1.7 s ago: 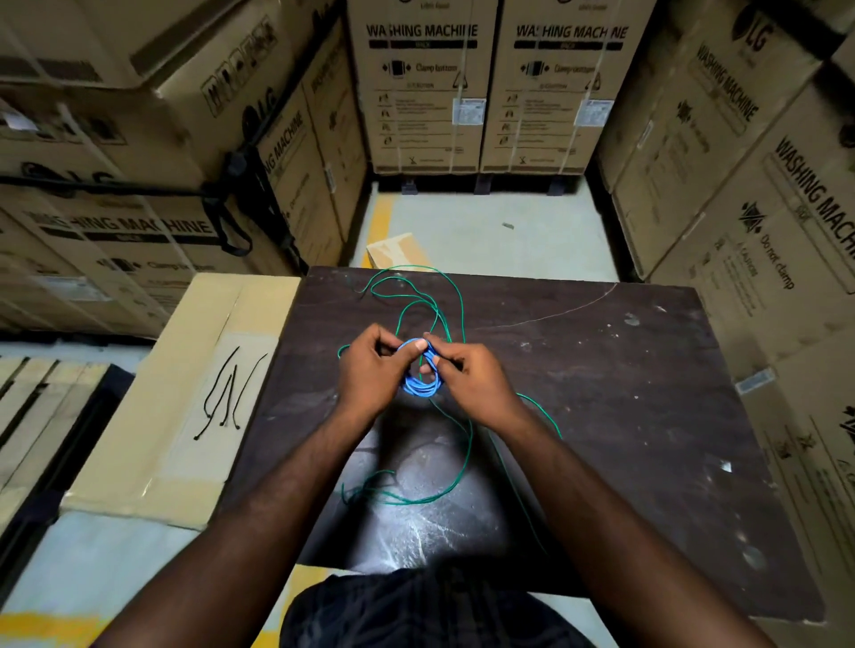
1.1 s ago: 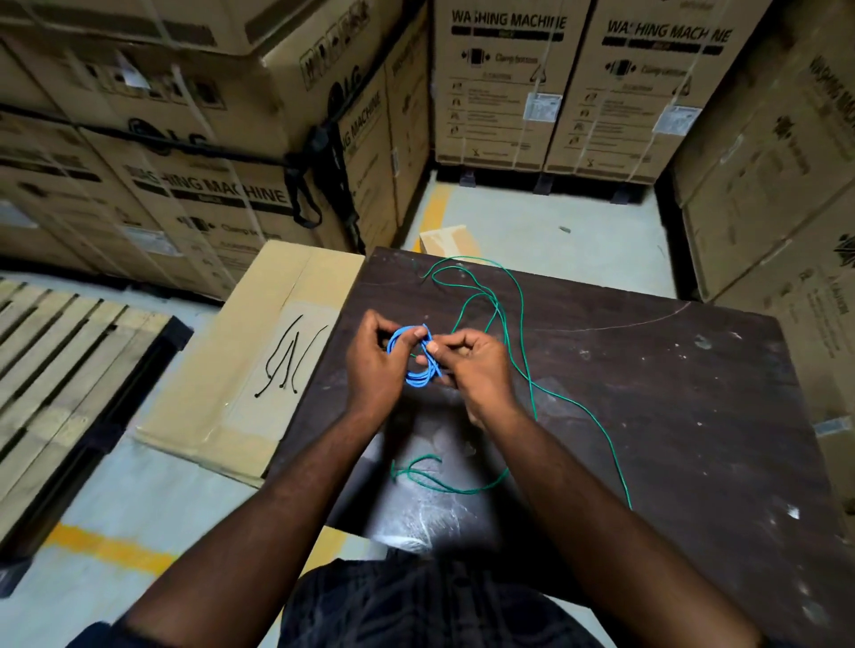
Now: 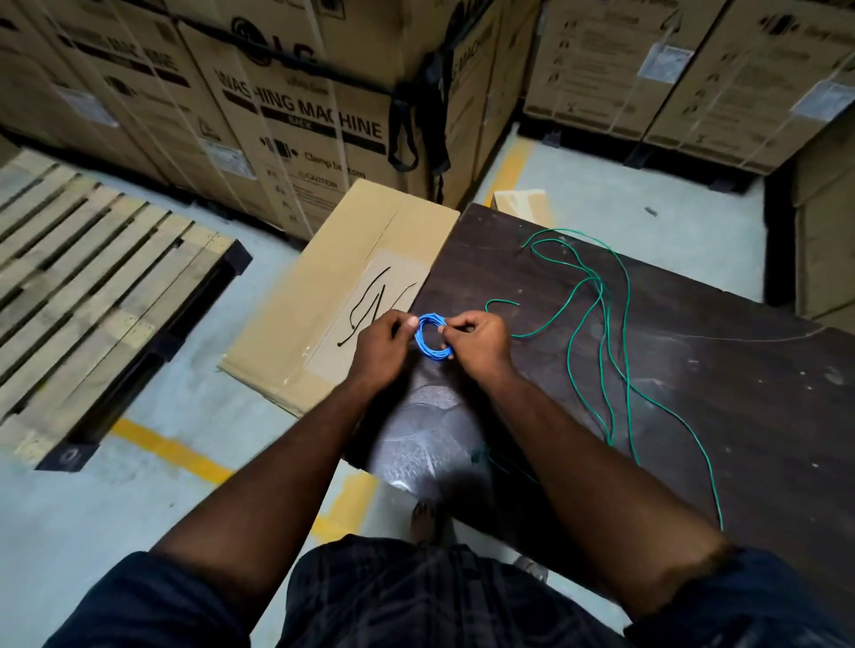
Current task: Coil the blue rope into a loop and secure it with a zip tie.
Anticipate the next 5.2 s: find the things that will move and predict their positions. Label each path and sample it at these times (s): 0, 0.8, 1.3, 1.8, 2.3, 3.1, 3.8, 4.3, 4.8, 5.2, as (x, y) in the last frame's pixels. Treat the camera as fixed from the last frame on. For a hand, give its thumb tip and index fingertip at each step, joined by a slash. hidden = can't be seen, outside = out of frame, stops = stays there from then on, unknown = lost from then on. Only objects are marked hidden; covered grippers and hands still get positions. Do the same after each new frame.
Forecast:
blue rope coil: (433, 337) (414, 350) (420, 345) (478, 325) (517, 328) (528, 332) (512, 329) (515, 332) (553, 307) (566, 330)
black zip tie: hidden (360, 321) (391, 303) (458, 322) (502, 341) (525, 324) (519, 315) (522, 319) (566, 294) (580, 305)
left hand: (412, 321)/(415, 326) (363, 337)/(359, 331) (379, 318)/(386, 316) (452, 324)/(454, 322) (497, 342)/(490, 342) (517, 323)/(510, 321) (516, 316)/(522, 306) (525, 314)/(531, 304) (531, 269)/(549, 293) (552, 297)/(560, 295)
right hand: (443, 332)/(444, 328) (424, 344)/(425, 341) (429, 340)/(430, 336) (491, 321)/(489, 317) (529, 326)/(528, 322) (536, 328)/(534, 325) (517, 321)/(521, 317) (522, 323)/(522, 317) (566, 302)/(578, 290) (573, 324)/(587, 314)

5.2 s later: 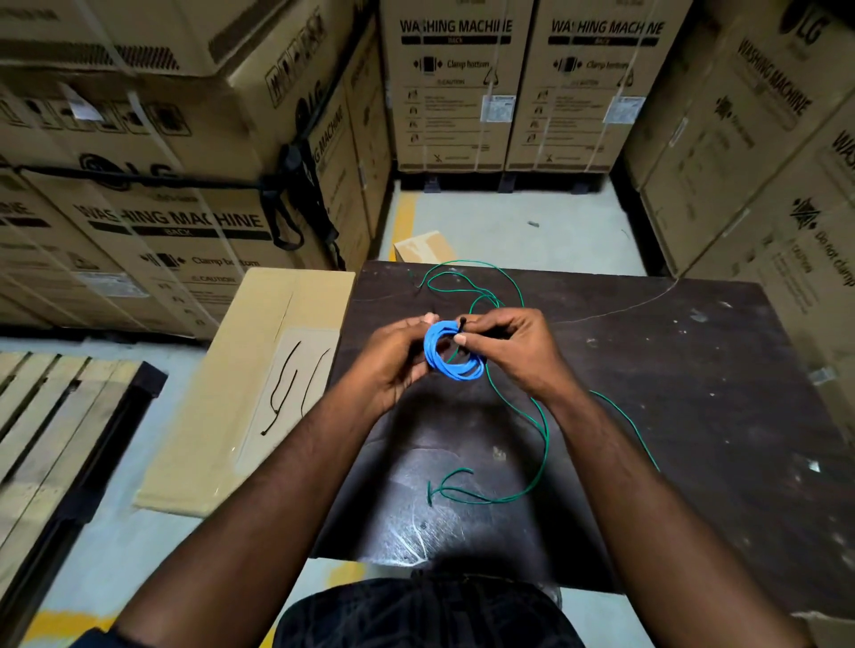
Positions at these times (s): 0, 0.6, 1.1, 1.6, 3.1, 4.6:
blue rope coil: (454, 350) (463, 373) (515, 363) (558, 356) (601, 366) (603, 372)
black zip tie: (458, 325) (451, 321) (509, 322) (548, 319) (581, 326) (582, 328)
left hand: (435, 325)/(441, 321) (442, 326)/(447, 317) (494, 320)/(504, 320) (534, 314)/(544, 313) (565, 325)/(577, 324) (557, 329)/(574, 323)
right hand: (457, 343)/(463, 331) (458, 359)/(460, 351) (507, 345)/(510, 336) (548, 339)/(551, 334) (588, 335)/(587, 336) (583, 337)/(580, 341)

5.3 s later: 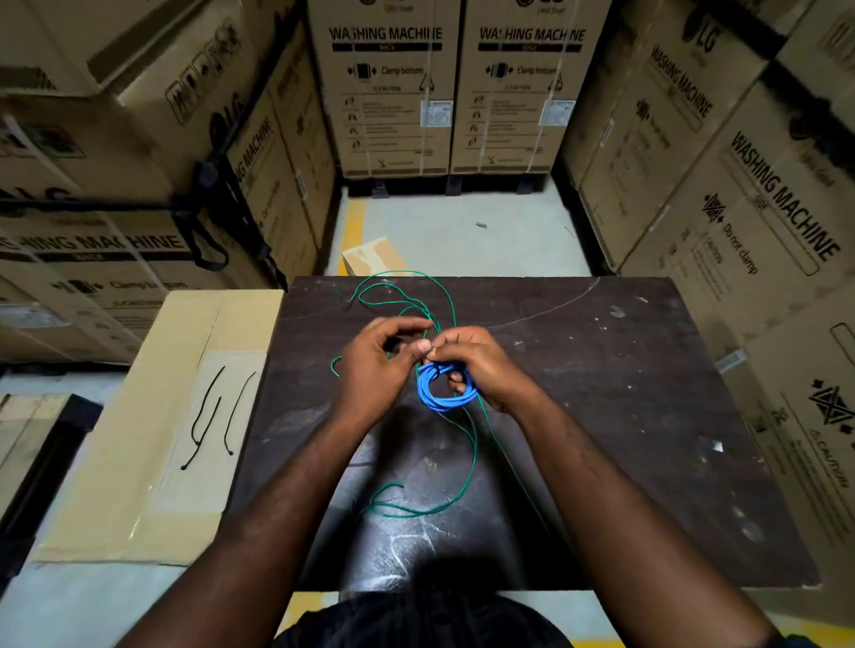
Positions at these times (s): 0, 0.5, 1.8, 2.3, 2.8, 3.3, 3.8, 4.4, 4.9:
blue rope coil: (445, 385) (430, 375) (432, 357) (440, 356) (448, 351) (435, 353) (423, 355) (400, 375) (368, 382)
black zip tie: (427, 350) (411, 340) (417, 325) (427, 336) (435, 339) hidden hidden (383, 350) (376, 341)
left hand: (425, 343)/(428, 328) (392, 328)/(397, 330) (402, 294)/(410, 302) (414, 309)/(422, 316) (424, 319)/(432, 328) (416, 336)/(426, 345) (403, 341)/(417, 346) (366, 329)/(375, 330) (348, 380)/(343, 375)
right hand: (429, 357)/(429, 360) (424, 349)/(423, 351) (427, 339)/(422, 325) (427, 350)/(431, 343) (439, 351)/(437, 348) (435, 359)/(423, 348) (422, 364)/(419, 352) (395, 371)/(400, 364) (371, 370)/(368, 376)

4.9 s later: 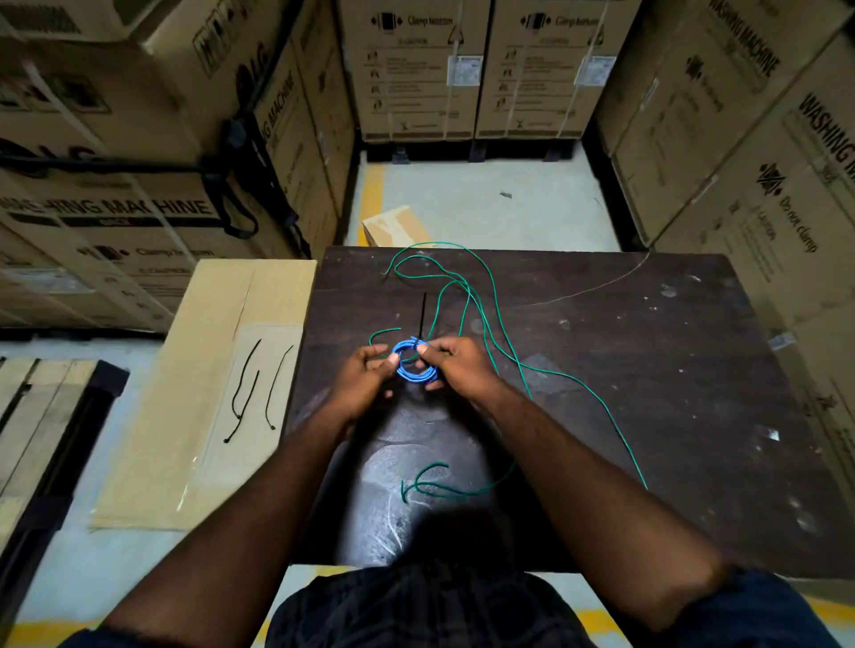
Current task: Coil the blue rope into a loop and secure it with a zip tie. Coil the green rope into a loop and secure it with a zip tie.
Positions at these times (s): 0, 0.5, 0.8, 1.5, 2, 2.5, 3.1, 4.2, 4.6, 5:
blue rope coil: (414, 361) (361, 369) (349, 365) (348, 352) stops
black zip tie: (422, 318) (364, 331) (356, 334) (354, 322) stops
green rope: (521, 366) (521, 366) (521, 366) (521, 366) (519, 366) (520, 367) (520, 353) (492, 335) (478, 342) (488, 356)
left hand: (396, 359)/(389, 353) (347, 363)/(345, 373) (336, 359)/(329, 365) (341, 369)/(333, 367) (391, 405)/(394, 407) (462, 422)/(467, 427) (496, 351)/(498, 350) (477, 282)/(481, 280) (491, 267)/(491, 270) (474, 284)/(483, 301)
right hand: (420, 349)/(415, 354) (373, 364)/(374, 364) (357, 369)/(362, 363) (388, 354)/(382, 346) (446, 412)/(440, 399) (494, 438)/(488, 432) (516, 330)/(502, 322) (504, 320)/(492, 312) (518, 329)/(511, 296) (530, 252)/(520, 253)

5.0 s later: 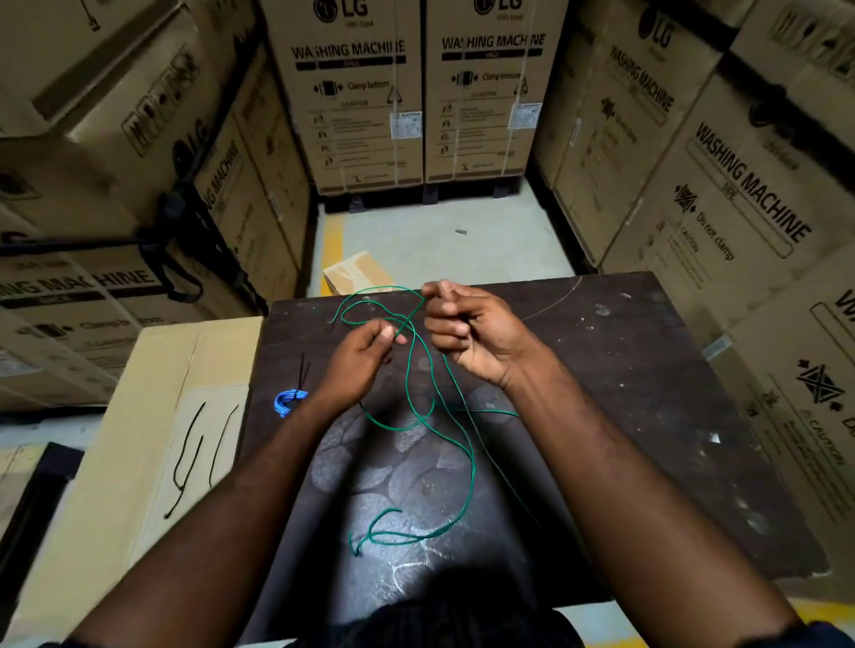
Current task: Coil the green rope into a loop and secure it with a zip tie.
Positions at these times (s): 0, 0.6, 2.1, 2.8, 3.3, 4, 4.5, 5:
green rope: (425, 394) (418, 401) (415, 394) (437, 347) (415, 331) (431, 337) (445, 352) (466, 359)
left hand: (395, 327)/(404, 343) (402, 351)/(411, 365) (407, 318)/(418, 347) (421, 352)/(430, 377) (397, 311)/(400, 336) (411, 326)/(416, 346) (428, 356)/(435, 376) (451, 369)/(455, 396)
right hand: (432, 294)/(419, 296) (425, 312)/(416, 302) (448, 284)/(433, 288) (459, 278)/(450, 264) (442, 322)/(433, 332) (459, 334)/(448, 361) (475, 306)/(456, 311) (486, 302)/(469, 293)

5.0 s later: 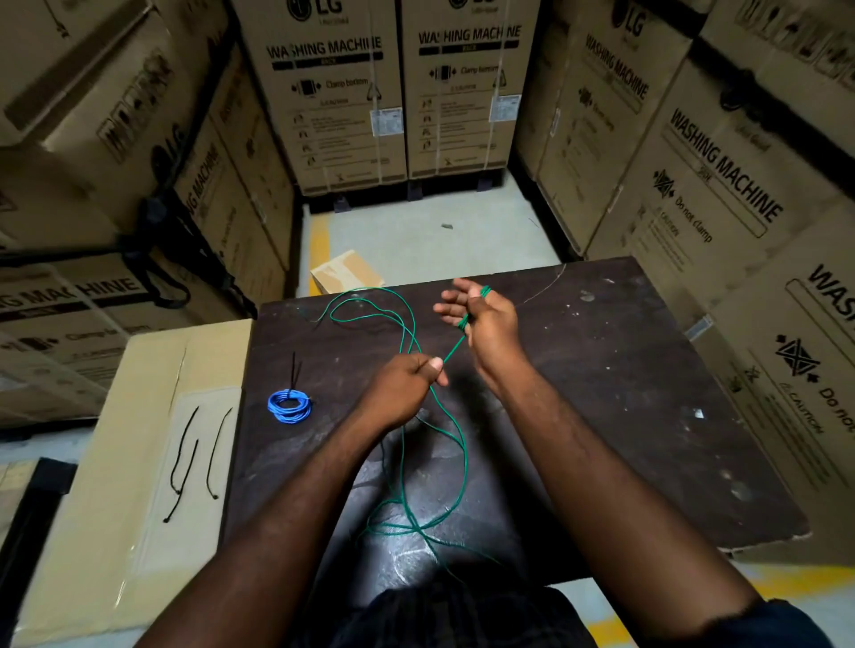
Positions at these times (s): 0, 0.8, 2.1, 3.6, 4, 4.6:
green rope: (453, 349) (426, 332) (454, 334) (449, 367) (489, 350) (562, 319)
left hand: (439, 359)/(443, 385) (413, 315)/(421, 339) (425, 357)/(430, 380) (416, 344)/(412, 367) (450, 346)/(446, 377) (502, 388)/(498, 410)
right hand: (470, 292)/(453, 284) (437, 314)/(419, 339) (469, 290)/(441, 293) (453, 365)/(467, 401) (503, 324)/(525, 342) (583, 272)/(569, 258)

